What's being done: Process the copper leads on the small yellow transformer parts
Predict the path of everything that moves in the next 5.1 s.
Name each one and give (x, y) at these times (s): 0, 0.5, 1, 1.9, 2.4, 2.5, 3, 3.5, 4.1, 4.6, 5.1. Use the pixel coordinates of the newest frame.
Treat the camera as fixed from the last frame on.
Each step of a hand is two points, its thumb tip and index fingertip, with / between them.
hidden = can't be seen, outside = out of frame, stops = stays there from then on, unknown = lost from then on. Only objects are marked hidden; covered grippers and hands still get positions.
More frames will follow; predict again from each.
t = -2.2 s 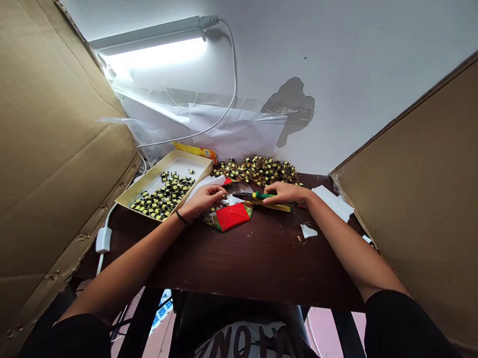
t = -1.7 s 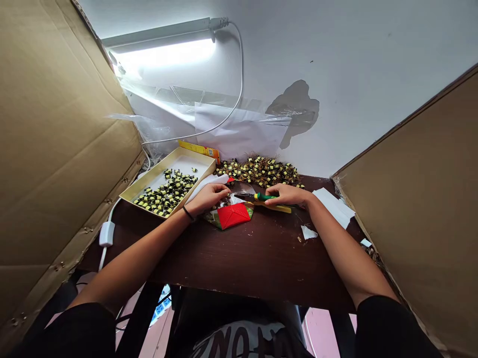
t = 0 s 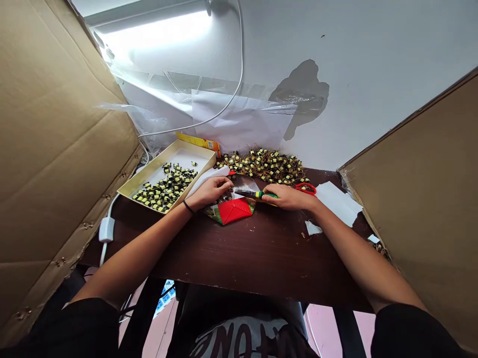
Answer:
green and yellow handled pliers: (262, 196) (262, 199) (259, 197) (268, 184) (261, 193) (260, 193) (260, 192) (260, 195) (260, 190) (259, 190) (263, 193)
left hand: (236, 184)/(233, 190) (233, 193)/(233, 193) (233, 193)/(233, 189) (230, 185)/(227, 177) (230, 183)/(226, 181) (230, 183)/(225, 182) (233, 185)/(227, 184) (233, 186)/(227, 183) (230, 187)/(227, 185) (229, 187)/(228, 185) (231, 184)/(228, 180)
right hand: (260, 198)/(266, 201) (258, 206)/(268, 205) (257, 201)/(264, 202) (266, 189)/(273, 189) (256, 200)/(262, 192) (255, 200)/(261, 191) (252, 198)/(260, 194) (258, 196)/(259, 194) (257, 188)/(262, 195) (258, 186)/(265, 195) (263, 192)/(265, 191)

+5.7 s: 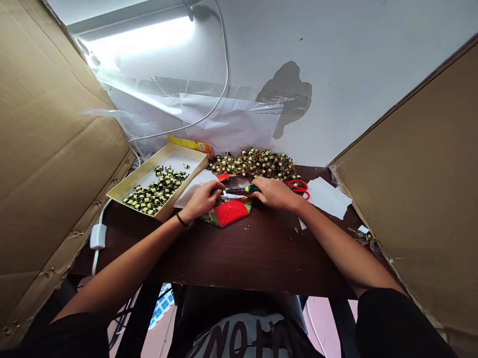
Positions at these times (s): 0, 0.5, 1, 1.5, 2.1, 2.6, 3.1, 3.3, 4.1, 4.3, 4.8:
left hand: (221, 191)/(224, 190) (219, 191)/(221, 190) (218, 191)/(220, 188) (218, 190)/(221, 186) (218, 191)/(221, 186) (218, 191)/(221, 187) (219, 188)/(221, 186) (221, 189)/(222, 187) (222, 192)/(215, 188) stops

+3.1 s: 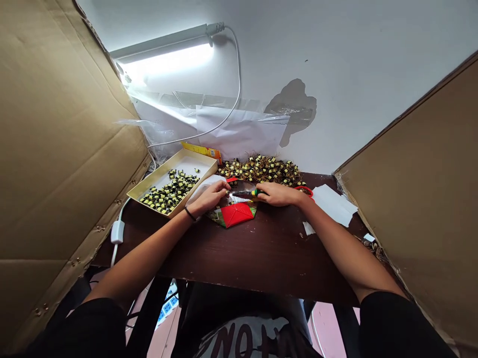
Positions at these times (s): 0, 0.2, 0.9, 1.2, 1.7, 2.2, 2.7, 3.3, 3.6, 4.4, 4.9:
left hand: (228, 191)/(230, 189) (230, 192)/(230, 190) (231, 194)/(225, 190) (232, 193)/(224, 191) (233, 192)/(225, 190) (236, 190)/(231, 185) (235, 190)/(232, 186) (235, 190)/(234, 187) (234, 191)/(234, 187) (235, 193)/(235, 188) (237, 194)/(232, 190)
right hand: (257, 196)/(256, 196) (258, 196)/(256, 194) (260, 200)/(256, 194) (259, 200)/(256, 194) (259, 200)/(255, 195) (259, 195)/(259, 192) (262, 197)/(265, 197) (265, 198)/(267, 199) (265, 199)/(268, 202) (264, 197)/(269, 200) (263, 198)/(260, 197)

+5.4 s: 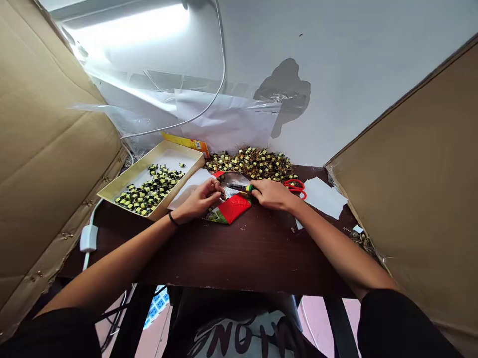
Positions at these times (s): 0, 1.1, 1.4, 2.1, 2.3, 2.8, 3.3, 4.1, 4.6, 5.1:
right hand: (252, 192)/(250, 191) (256, 195)/(252, 198) (256, 194)/(251, 198) (256, 192)/(247, 191) (256, 190)/(247, 191) (256, 190)/(247, 191) (253, 193)/(244, 191) (250, 203)/(245, 187) (253, 202)/(249, 189) (255, 203)/(250, 190)

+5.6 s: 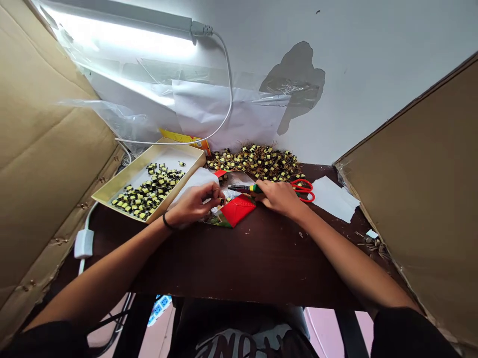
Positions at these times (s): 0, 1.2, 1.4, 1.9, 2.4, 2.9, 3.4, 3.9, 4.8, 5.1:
green and yellow handled pliers: (254, 189) (254, 190) (254, 190) (253, 197) (251, 208) (259, 200) (271, 201) stops
small yellow transformer part: (223, 199) (221, 189) (222, 188) (223, 193) stops
left hand: (224, 201)/(212, 201) (223, 189)/(220, 188) (223, 189)/(223, 186) (227, 195)/(226, 188) (226, 198)/(222, 190) (229, 202)/(224, 194) (224, 194)/(224, 190) stops
right hand: (259, 200)/(257, 190) (256, 195)/(258, 192) (256, 196)/(258, 193) (255, 204)/(256, 198) (252, 215)/(250, 207) (258, 205)/(264, 202) (221, 195)/(220, 185) (224, 193)/(225, 189) (223, 195)/(225, 190) (224, 195)/(225, 195)

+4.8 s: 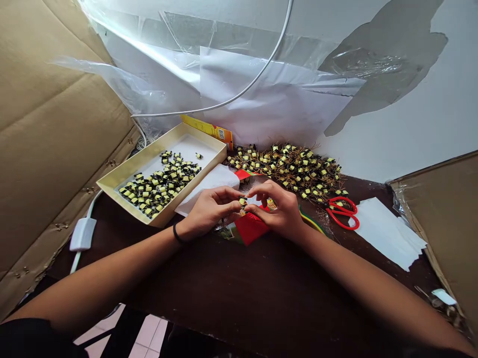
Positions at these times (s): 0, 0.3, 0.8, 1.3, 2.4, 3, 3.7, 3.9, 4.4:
right hand: (245, 205)/(248, 199) (247, 204)/(248, 205) (247, 204)/(253, 202) (246, 203)/(250, 205) (245, 208)/(244, 212) (252, 203)/(249, 209) (248, 206)/(246, 214) (250, 206)/(249, 215) (254, 205)/(252, 208)

